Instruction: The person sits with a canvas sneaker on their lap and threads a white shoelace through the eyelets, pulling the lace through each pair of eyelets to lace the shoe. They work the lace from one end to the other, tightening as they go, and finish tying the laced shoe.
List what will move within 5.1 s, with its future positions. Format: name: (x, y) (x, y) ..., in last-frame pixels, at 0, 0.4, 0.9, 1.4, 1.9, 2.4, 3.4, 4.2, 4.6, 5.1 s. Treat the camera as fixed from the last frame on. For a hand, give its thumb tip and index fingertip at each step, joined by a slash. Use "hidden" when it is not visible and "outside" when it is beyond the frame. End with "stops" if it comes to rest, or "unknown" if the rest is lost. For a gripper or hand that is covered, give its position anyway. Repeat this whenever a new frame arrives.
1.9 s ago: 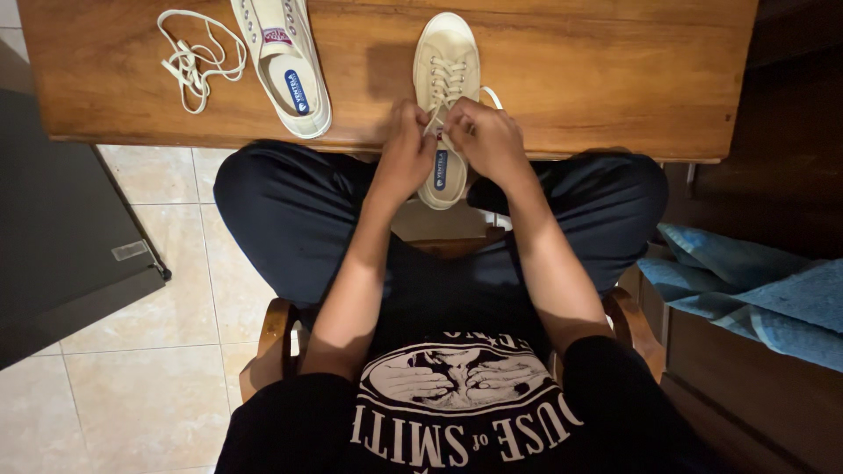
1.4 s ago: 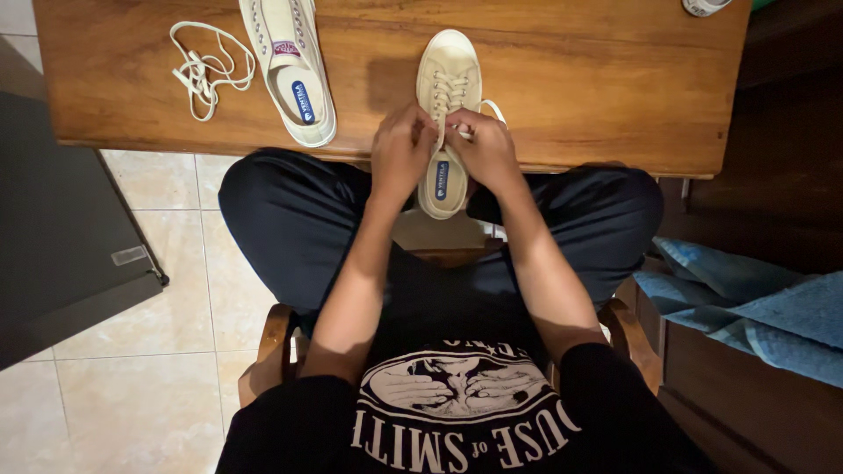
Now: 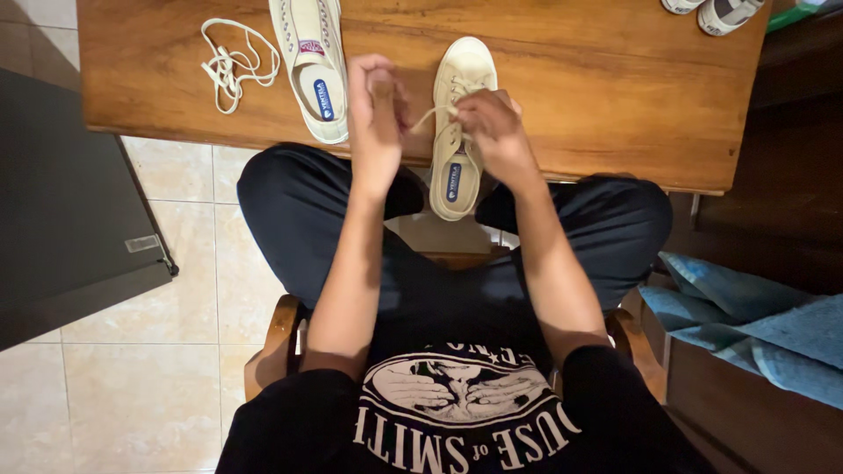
white shoelace: (444, 112) (453, 112) (431, 126) (427, 140) (444, 117) (453, 105) (438, 116) (459, 105) (450, 111) (460, 109)
left hand: (391, 77)/(396, 73) (447, 120)/(450, 111) (363, 101)/(361, 77) (370, 141)/(357, 105) (437, 129)/(427, 109) (455, 111)/(450, 99) (345, 18)/(374, 21) (439, 126)/(449, 139) (411, 110)/(416, 117) (456, 107)/(454, 107)
right hand: (458, 118)/(454, 112) (482, 92)/(479, 80) (468, 118)/(460, 105) (447, 122)/(444, 120) (449, 105)/(447, 92) (460, 81)/(472, 65) (458, 158)/(468, 97) (488, 84)/(469, 82) (477, 92)/(480, 91) (467, 119)/(477, 85)

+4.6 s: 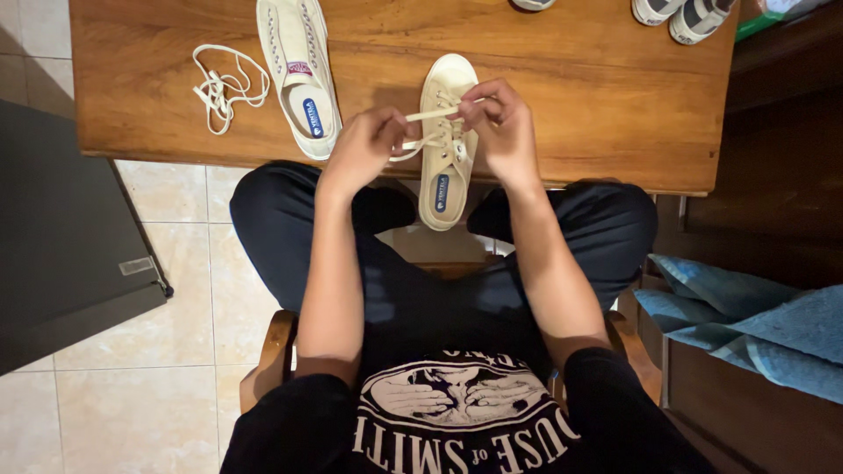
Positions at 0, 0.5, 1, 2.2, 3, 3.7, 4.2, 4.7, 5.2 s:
white shoelace: (439, 121) (449, 119) (457, 126) (458, 130) (458, 128) (461, 130) (490, 128) (491, 108) (475, 125)
left hand: (401, 122)/(406, 128) (444, 117)/(442, 117) (459, 142)/(454, 141) (465, 151)/(457, 148) (470, 143)/(462, 145) (460, 115)/(461, 109) (486, 135)/(494, 114) (486, 108)/(480, 101) (458, 125)/(453, 118)
right hand: (464, 103)/(466, 101) (456, 128)/(464, 96) (474, 156)/(472, 133) (475, 162)/(470, 135) (480, 141)/(477, 141) (479, 144)/(478, 144) (546, 110)/(543, 119) (575, 113)/(567, 124) (553, 100)/(551, 89)

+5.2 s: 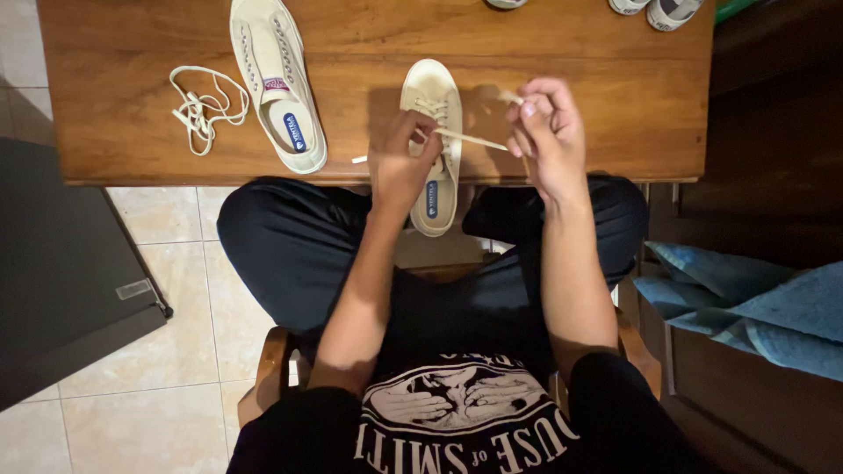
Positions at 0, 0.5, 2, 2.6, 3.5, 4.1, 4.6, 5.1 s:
white shoelace: (454, 133) (440, 128) (450, 143) (447, 141) (434, 135) stops
left hand: (437, 134)/(432, 127) (437, 137)/(426, 131) (437, 149)/(423, 128) (429, 165)/(416, 147) (429, 164)/(420, 157) (432, 167)/(413, 154) (432, 168)/(416, 151) (419, 150)/(416, 150)
right hand: (529, 105)/(527, 94) (520, 102)/(515, 92) (530, 124)/(523, 126) (503, 124)/(499, 125) (442, 157)/(442, 151) (441, 154)/(443, 151) (440, 155)/(441, 152) (434, 157)/(435, 149)

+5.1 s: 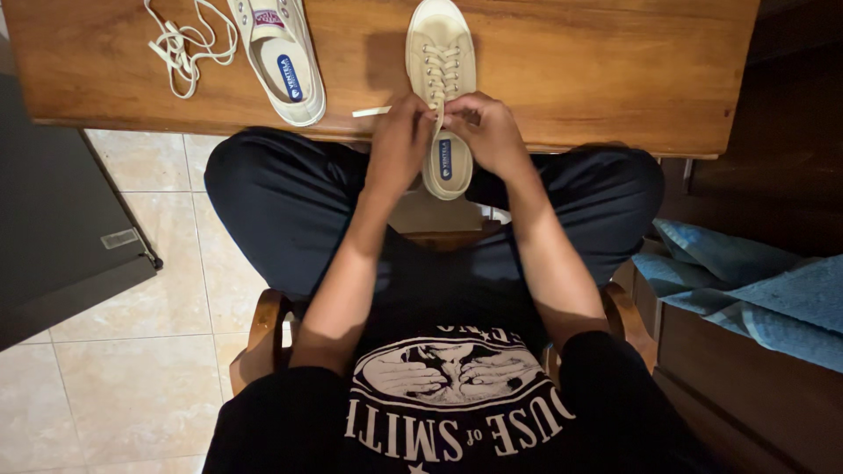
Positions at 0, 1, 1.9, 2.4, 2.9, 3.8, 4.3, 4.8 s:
white shoelace: (440, 92) (429, 96) (426, 89) (439, 73) (462, 91) (449, 91) stops
left hand: (426, 113)/(422, 112) (370, 95)/(358, 108) (433, 115)/(420, 92) (400, 83)/(392, 76) (432, 114)/(441, 62) (436, 106)/(448, 80) (464, 130)/(455, 132) (459, 122)/(452, 121)
right hand: (442, 121)/(442, 112) (460, 136)/(477, 78) (431, 94)/(434, 96) (514, 45)/(501, 53) (503, 61)/(503, 58) (460, 125)/(467, 110) (473, 123)/(472, 108) (473, 128)/(470, 115)

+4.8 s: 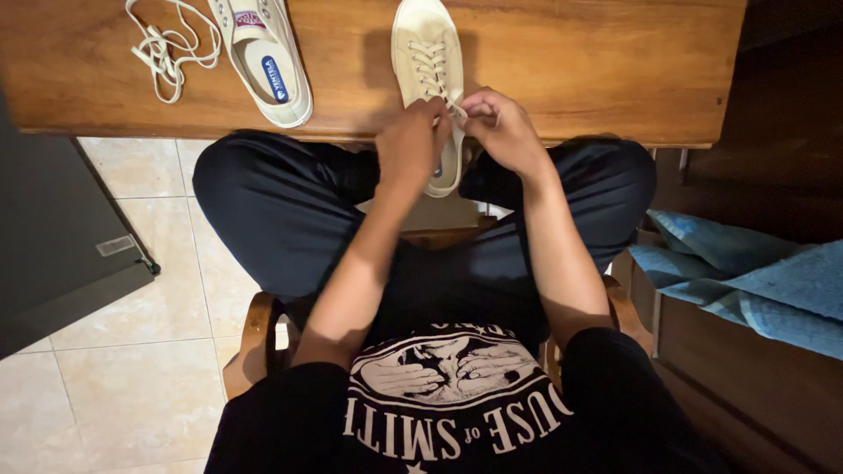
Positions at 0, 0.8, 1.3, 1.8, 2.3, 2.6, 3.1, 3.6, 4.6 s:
cream canvas sneaker: (432, 95) (432, 95) (433, 94) (432, 93) (432, 92) (432, 93) (431, 96) (430, 94) (442, 79)
white shoelace: (437, 84) (439, 86) (438, 85) (439, 84) (439, 83) (439, 82) (438, 83) (454, 100) (444, 74)
left hand: (448, 118)/(442, 116) (452, 124)/(448, 116) (450, 121)/(445, 118) (448, 114)/(443, 116) (452, 116)/(447, 112) (458, 115)/(451, 112) (444, 109)/(444, 100) (444, 138)/(424, 85) (429, 112)/(424, 90)
right hand: (463, 124)/(460, 110) (464, 122)/(463, 109) (464, 121)/(463, 109) (466, 113)/(463, 109) (473, 104)/(466, 107) (467, 111)/(468, 106) (469, 110)/(467, 108) (564, 56)/(560, 75) (459, 98)/(476, 67)

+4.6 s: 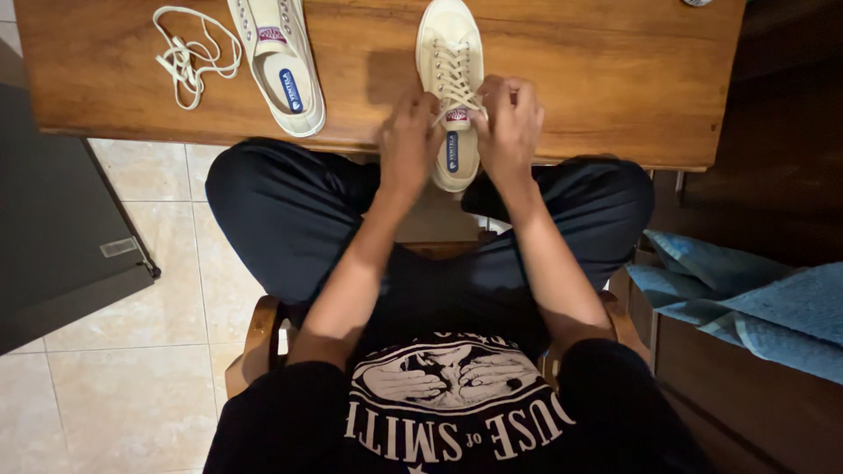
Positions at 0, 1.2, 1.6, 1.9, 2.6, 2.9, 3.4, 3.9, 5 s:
cream canvas sneaker: (452, 95) (463, 99) (468, 96) (468, 94) (468, 96) (474, 95) (473, 97) (473, 96) (466, 88)
white shoelace: (454, 90) (463, 84) (470, 85) (469, 84) (474, 87) (476, 86) (475, 93) (477, 85) (470, 76)
left hand: (438, 125)/(435, 105) (454, 124)/(451, 107) (452, 128)/(459, 112) (452, 126)/(461, 115) (468, 131)/(476, 119) (463, 130)/(468, 124) (452, 121)/(468, 111) (465, 124)/(473, 114) (448, 96)/(445, 101)
right hand: (468, 113)/(486, 84) (462, 122)/(470, 102) (466, 122)/(487, 101) (463, 141)/(483, 108) (474, 126)/(490, 118) (478, 126)/(486, 129) (488, 133)/(488, 141) (474, 137)/(499, 106) (486, 106)/(489, 104)

